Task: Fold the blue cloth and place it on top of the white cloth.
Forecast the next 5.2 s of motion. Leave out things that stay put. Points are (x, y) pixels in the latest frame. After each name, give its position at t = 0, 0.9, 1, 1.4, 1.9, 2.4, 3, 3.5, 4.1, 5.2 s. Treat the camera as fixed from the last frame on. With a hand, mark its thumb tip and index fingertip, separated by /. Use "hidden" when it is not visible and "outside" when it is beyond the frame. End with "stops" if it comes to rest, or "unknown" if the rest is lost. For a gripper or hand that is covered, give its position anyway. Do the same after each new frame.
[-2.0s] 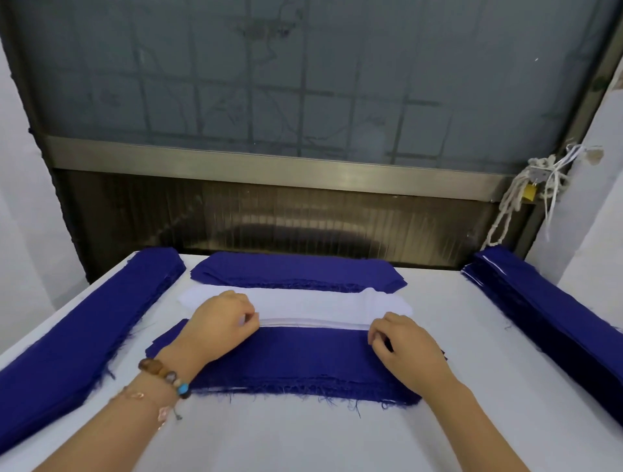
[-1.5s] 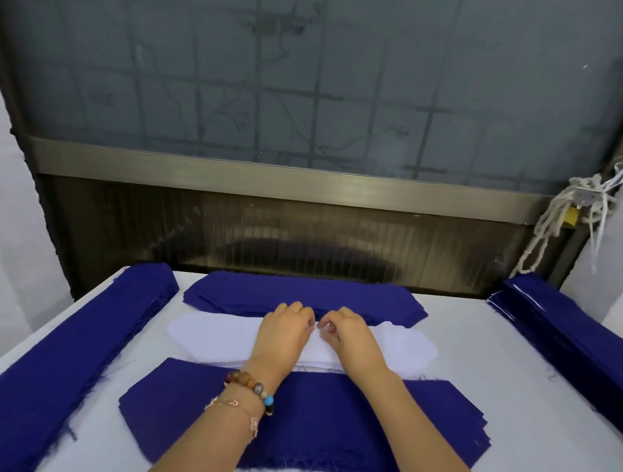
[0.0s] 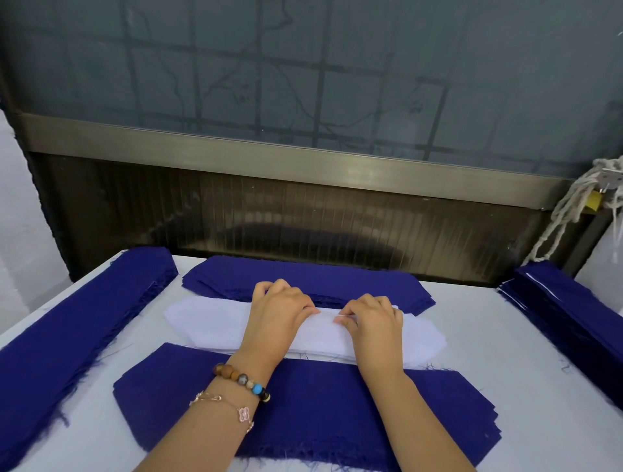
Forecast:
white cloth strip: (310, 331) (318, 330) (317, 330) (314, 326) (313, 331) (307, 391) stops
left hand: (317, 300)/(317, 298) (319, 313)/(317, 306) (313, 312)/(303, 304) (206, 312)/(201, 295) (169, 298)/(175, 303) (163, 362)/(159, 349) (161, 347)/(165, 323) (296, 320)/(303, 303) (315, 312)/(306, 313) (305, 316)/(292, 305)
right hand: (340, 308)/(341, 308) (383, 319)/(401, 318) (400, 323)/(412, 317) (425, 321)/(433, 312) (461, 326)/(463, 341) (457, 385)/(462, 381) (458, 359)/(461, 336) (341, 317)/(333, 305) (335, 313)/(337, 306) (348, 318)/(352, 306)

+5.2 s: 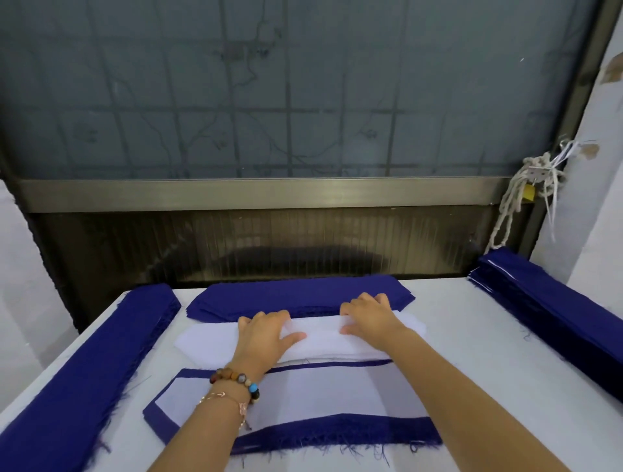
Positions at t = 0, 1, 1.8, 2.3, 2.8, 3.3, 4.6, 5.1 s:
white cloth strip: (310, 338) (309, 359) (310, 413) (326, 358) stops
left hand: (302, 326)/(290, 319) (191, 343)/(183, 344) (196, 361)/(194, 341) (274, 313)/(273, 285) (290, 288)/(291, 284) (298, 289)/(298, 283) (305, 290)/(305, 290) (303, 282)/(301, 274)
right hand: (340, 323)/(342, 311) (437, 334)/(442, 337) (423, 354)/(421, 345) (359, 312)/(344, 285) (338, 300)/(329, 283) (327, 285)/(325, 284) (319, 295)/(322, 287) (317, 289)/(318, 276)

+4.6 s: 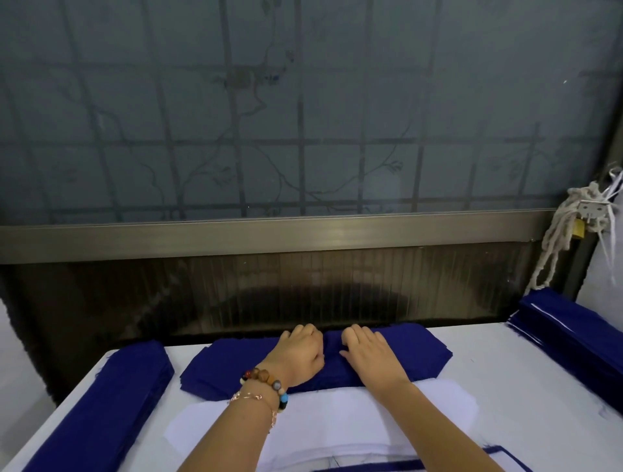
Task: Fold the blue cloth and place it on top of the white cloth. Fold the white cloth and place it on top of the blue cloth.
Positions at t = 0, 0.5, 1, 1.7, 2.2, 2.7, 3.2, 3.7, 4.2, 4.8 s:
blue cloth strip: (327, 359) (324, 355) (328, 350) (340, 398) outside outside outside outside outside outside
left hand: (323, 350)/(322, 348) (319, 339)/(316, 328) (257, 349)/(253, 350) (223, 385)/(214, 385) outside outside/(168, 458) outside outside (235, 463)/outside (306, 344)/(308, 335)
right hand: (339, 354)/(342, 343) (337, 347)/(336, 328) (411, 340)/(406, 326) (479, 370)/(478, 371) outside outside outside outside (489, 448)/(480, 464) (334, 344)/(333, 338)

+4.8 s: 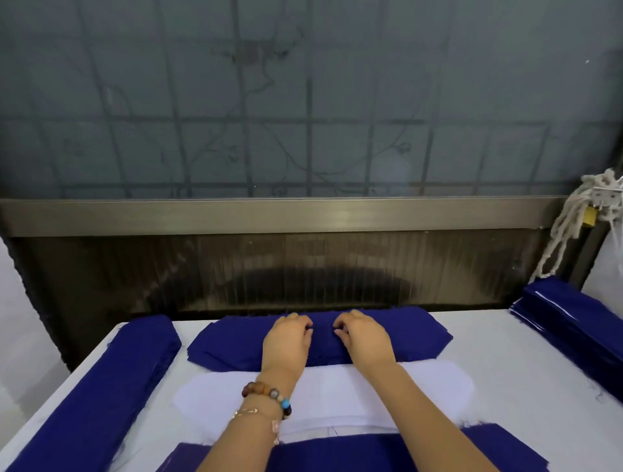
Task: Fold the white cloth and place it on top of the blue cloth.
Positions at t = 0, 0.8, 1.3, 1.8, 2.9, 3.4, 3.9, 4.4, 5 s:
blue cloth strip: (322, 338) (322, 338) (322, 338) (323, 336) (323, 334) (321, 335) (330, 334) (326, 321) outside
left hand: (309, 322)/(311, 315) (319, 325)/(316, 323) (317, 320)/(314, 328) (319, 325)/(316, 308) (317, 334)/(320, 327) (298, 324)/(278, 323) (292, 322)/(281, 320) (217, 298)/(218, 298) (205, 441)/(201, 442)
right hand: (337, 324)/(335, 318) (336, 323)/(337, 323) (334, 323)/(336, 314) (338, 324)/(337, 326) (345, 331)/(341, 326) (356, 327)/(361, 316) (416, 329)/(424, 325) (451, 307)/(441, 304) (525, 447)/(512, 439)

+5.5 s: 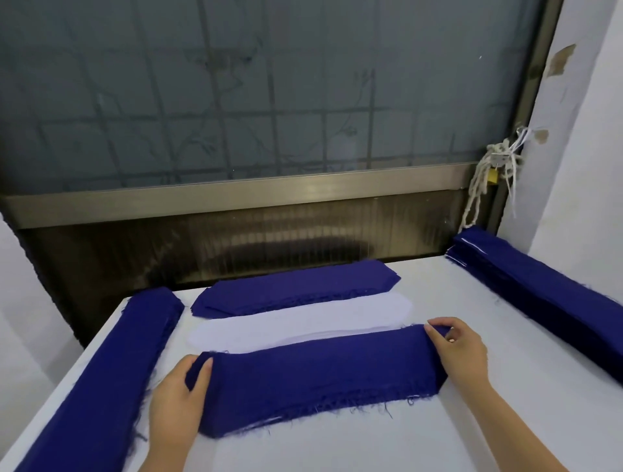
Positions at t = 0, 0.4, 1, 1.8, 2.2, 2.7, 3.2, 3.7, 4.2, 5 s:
blue cloth strip: (321, 372) (316, 368) (315, 371) (317, 372) (319, 384) stops
white cloth strip: (302, 321) (302, 321) (302, 321) (302, 321) (302, 321) (302, 321) (302, 321) (301, 324) (316, 320) (314, 335)
left hand: (206, 359)/(207, 365) (199, 359)/(202, 360) (196, 365)/(203, 353) (188, 377)/(198, 357) (258, 321)/(265, 309) (278, 314)/(276, 306) (276, 312)/(276, 307) (269, 316)/(268, 313) (242, 318)/(242, 322) (224, 331)/(221, 344)
right hand: (428, 324)/(428, 323) (436, 331)/(420, 321) (445, 344)/(424, 313) (446, 349)/(434, 325) (386, 316)/(370, 310) (309, 311)/(309, 301) (313, 309)/(312, 307) (314, 310)/(316, 303) (389, 299)/(391, 296) (413, 310)/(424, 322)

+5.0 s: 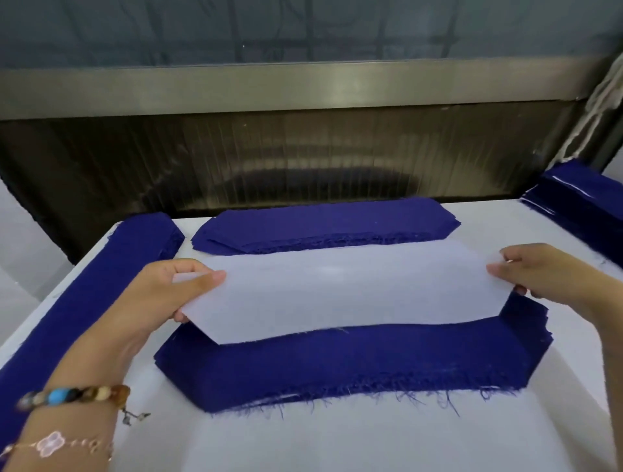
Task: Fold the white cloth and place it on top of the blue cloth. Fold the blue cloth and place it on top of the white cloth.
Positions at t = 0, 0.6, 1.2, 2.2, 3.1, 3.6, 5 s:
white cloth strip: (349, 287) (359, 326) (360, 342) stops
white cloth strip: hidden (330, 269) (330, 269) (330, 269) (323, 268) (325, 263) (355, 325)
left hand: (225, 272)/(222, 288) (224, 306)/(220, 310) (219, 265)/(218, 262) (215, 267)/(212, 256) (218, 268)/(213, 253) (200, 252)/(202, 238) (223, 316)/(202, 316)
right hand: (487, 266)/(501, 282) (481, 292)/(494, 293) (453, 249)/(456, 247) (426, 249)/(426, 247) (422, 252)/(422, 249) (426, 242)/(427, 243) (487, 299)/(492, 299)

